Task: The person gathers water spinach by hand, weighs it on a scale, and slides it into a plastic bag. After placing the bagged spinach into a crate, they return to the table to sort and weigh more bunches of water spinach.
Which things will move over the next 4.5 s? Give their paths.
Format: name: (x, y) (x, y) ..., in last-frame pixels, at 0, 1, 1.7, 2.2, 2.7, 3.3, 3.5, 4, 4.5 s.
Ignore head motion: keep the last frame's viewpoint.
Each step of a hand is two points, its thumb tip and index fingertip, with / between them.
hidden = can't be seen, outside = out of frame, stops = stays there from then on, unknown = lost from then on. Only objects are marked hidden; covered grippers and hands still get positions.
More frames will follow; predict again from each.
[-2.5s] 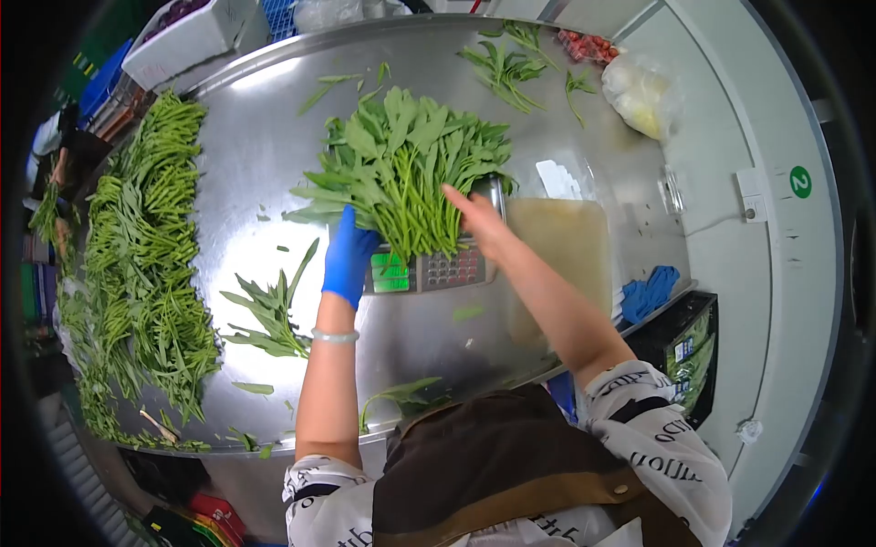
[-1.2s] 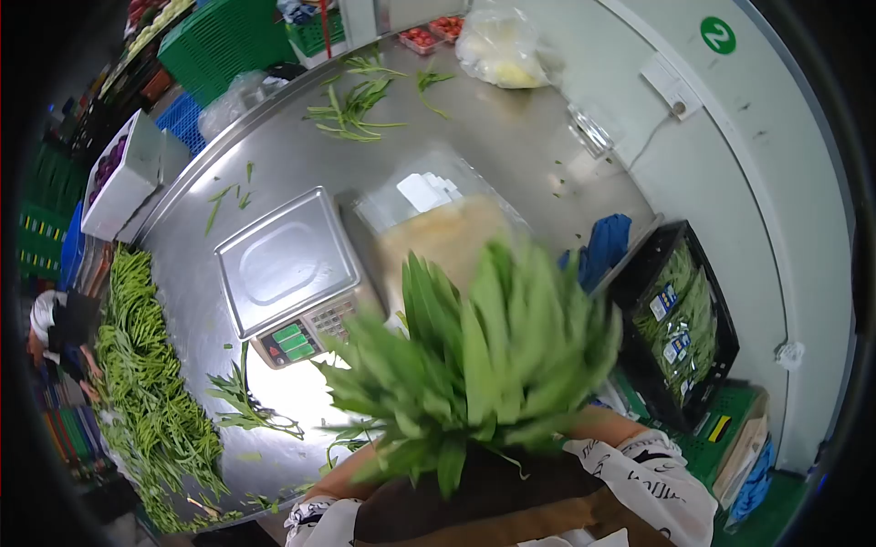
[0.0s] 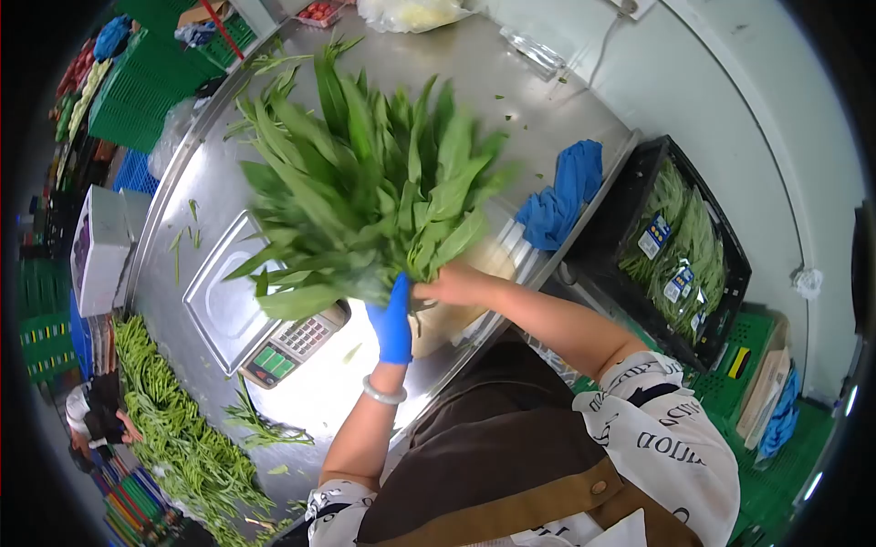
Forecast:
bunch of water spinach: (367, 205) (409, 243) (431, 278) (431, 291) (415, 314) (417, 323) (425, 336) (567, 346) (552, 351)
translucent yellowish plastic sheet: (465, 294) (447, 276) (410, 296) (407, 304) (398, 316) (402, 337) (416, 346) (563, 343) (542, 350)
clear plastic bag: (370, 199) (370, 199) (370, 199) (370, 199) (370, 199) (370, 199) (370, 199) (409, 220) (420, 224)
left hand: (404, 281)/(392, 268) (379, 322)/(373, 317) (378, 326)/(373, 311) (419, 359)/(384, 319) (416, 356)/(388, 324) (379, 370)/(357, 353) (363, 382)/(338, 366) (464, 264)/(462, 258) (469, 276)/(470, 271)
right hand: (414, 294)/(403, 277) (497, 236)/(485, 230) (420, 340)/(423, 338) (434, 335)/(431, 336) (426, 334)/(399, 310) (418, 343)/(376, 327) (435, 351)/(398, 323) (580, 347)/(578, 314) (548, 334)/(537, 311)

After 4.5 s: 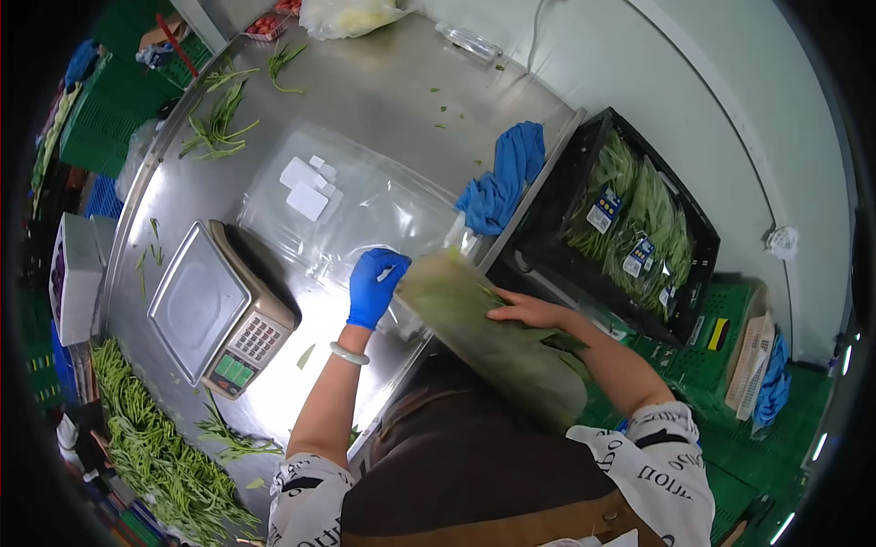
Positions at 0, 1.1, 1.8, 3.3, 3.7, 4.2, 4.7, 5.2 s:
bunch of water spinach: (500, 335) (421, 299) (359, 352) hidden (339, 447) (313, 426) (381, 375) (381, 351)
translucent yellowish plastic sheet: (490, 335) (413, 290) (325, 329) (582, 185) (384, 148) (308, 170) stops
clear plastic bag: (356, 219) (367, 215) (340, 273) (342, 403) (378, 401) (361, 393) (402, 372) (395, 352)
left hand: (402, 264)/(403, 258) (384, 291)/(383, 278) (331, 411)/(356, 389) (288, 472)/(331, 478) (305, 488)/(337, 491) (328, 508)/(333, 494) (437, 443)/(445, 440) (428, 450)/(434, 439)
right hand: (489, 316)/(481, 295) (420, 265)/(424, 236) (430, 371)/(439, 361) unknown

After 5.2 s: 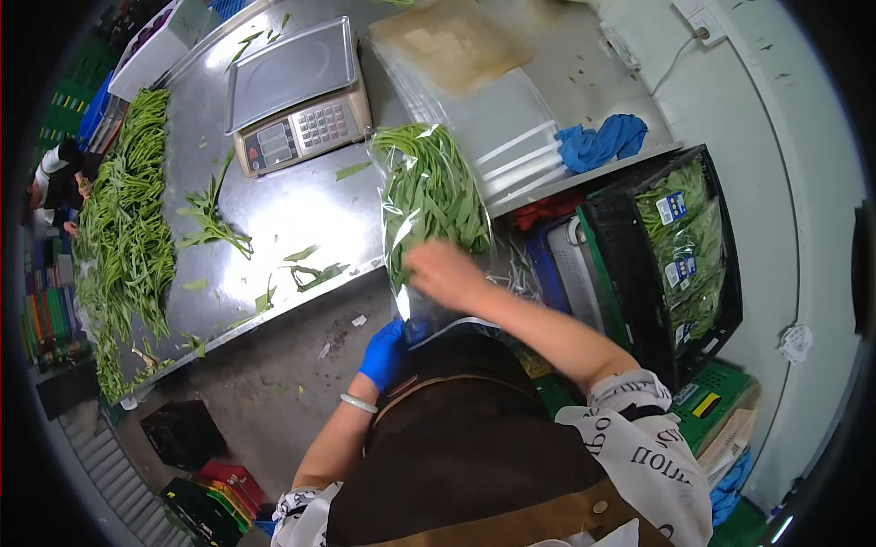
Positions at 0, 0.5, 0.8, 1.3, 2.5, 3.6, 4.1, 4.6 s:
bunch of water spinach: (430, 198) (436, 213) (437, 216) (429, 214) (426, 203) (428, 166) (637, 99) (717, 194)
clear plastic bag: (433, 222) (441, 239) (441, 239) (433, 238) (427, 205) (427, 169) (637, 99) (716, 198)
left hand: (405, 327)/(417, 321) (395, 323)/(404, 322) (396, 329)/(406, 324) (386, 328)/(394, 321) (369, 255)/(382, 262) (374, 211)/(387, 215) (386, 154)/(398, 152) (564, 219)/(573, 206)
right hand: (414, 283)/(411, 267) (446, 367)/(448, 360) (439, 351)/(440, 344) (456, 359)/(458, 355) (490, 245)/(485, 255) (465, 235)/(446, 213) (601, 148)/(592, 130) (691, 208)/(662, 186)

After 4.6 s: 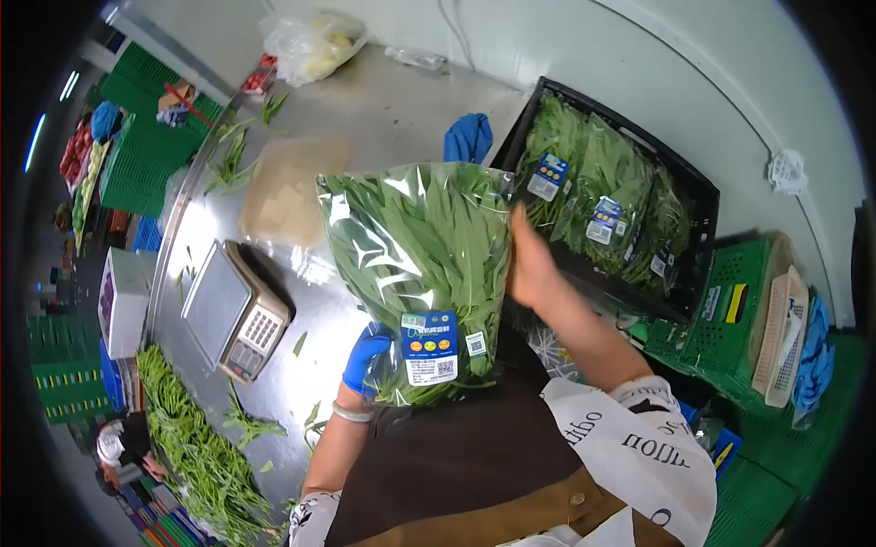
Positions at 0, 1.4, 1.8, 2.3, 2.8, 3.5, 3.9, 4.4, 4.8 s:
bunch of water spinach: (422, 273) (616, 208) (555, 283) hidden hidden hidden hidden hidden hidden
clear plastic bag: (422, 280) (616, 208) (555, 283) hidden hidden hidden hidden hidden hidden
bunch of water spinach: (249, 421) (249, 421) (249, 421) (244, 419) (280, 523) (264, 498) stops
left hand: (383, 345)/(399, 314) (414, 341)/(420, 335) (359, 434)/(365, 427) (281, 480)/(283, 472) (250, 507)/(250, 496) (243, 478)/(246, 475) stops
right hand: (509, 214)/(470, 216) (620, 217)/(641, 196) (374, 337)/(360, 321) (269, 437)/(261, 423) (231, 474)/(228, 472) (208, 461)/(201, 458) (202, 462)/(195, 459) (189, 463)/(181, 461) (207, 472)/(204, 471)

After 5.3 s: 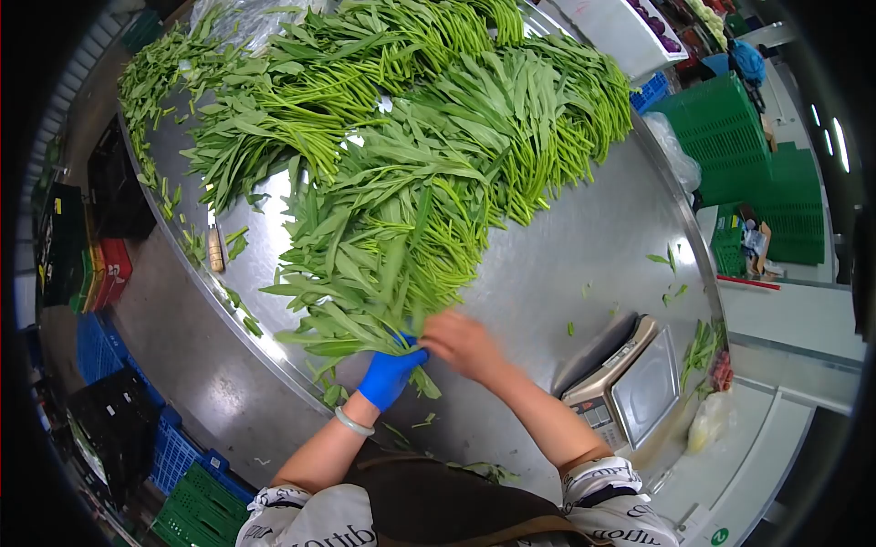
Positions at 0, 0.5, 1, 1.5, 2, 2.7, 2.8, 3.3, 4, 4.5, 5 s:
bunch of water spinach: (356, 331) (345, 336) (346, 338) (345, 330) (344, 326) (348, 316) (349, 311) (355, 281) (346, 333) (331, 337) (326, 347)
left hand: (417, 350)/(419, 331) (403, 341)/(394, 328) (398, 340)/(398, 327) (400, 337)/(396, 324) (391, 330)/(392, 319) (404, 318)/(391, 299) unknown
right hand: (428, 343)/(425, 330) (441, 240)/(446, 228) (422, 298)/(427, 289) (409, 328)/(408, 316) (410, 334)/(412, 326) (558, 270)/(564, 248) (495, 281)/(499, 252) (437, 276)/(433, 251) (421, 322)/(419, 302) (394, 383)/(393, 358) (402, 302)/(416, 278)

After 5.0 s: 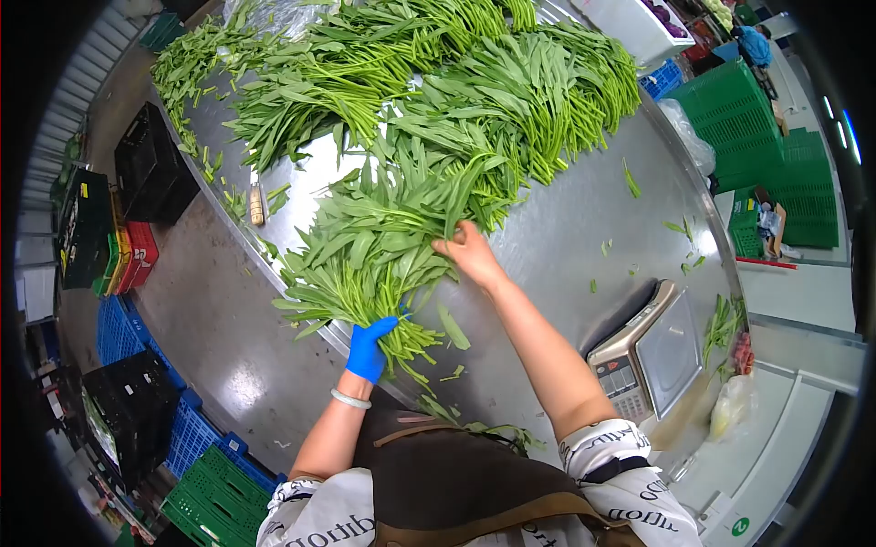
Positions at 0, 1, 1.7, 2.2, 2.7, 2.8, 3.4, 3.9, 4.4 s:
bunch of water spinach: (363, 280) (442, 294) (627, 329) (693, 354) (684, 353) stops
single water spinach stalk: hidden hidden (657, 332) (667, 381) (705, 392) (723, 348) (722, 337) stops
small handful of water spinach sprigs: hidden hidden hidden hidden (656, 338) (654, 343) (659, 343) (590, 402) (584, 434)
left hand: (393, 324)/(387, 298) (383, 369)/(417, 349) (586, 405)/(604, 375) (690, 377)/(684, 365) (657, 357)/(655, 352) (656, 359)/(655, 355) (653, 367)/(653, 359) (580, 407)/(584, 396) (592, 437)/(591, 424)
right hand: (435, 242)/(448, 226) (480, 388)/(471, 354) (685, 441)/(693, 440) (681, 457)/(688, 452) (716, 453)/(722, 452) (722, 436)/(729, 433) (687, 389)/(686, 383) (597, 427)/(594, 417) (622, 416)/(619, 413)

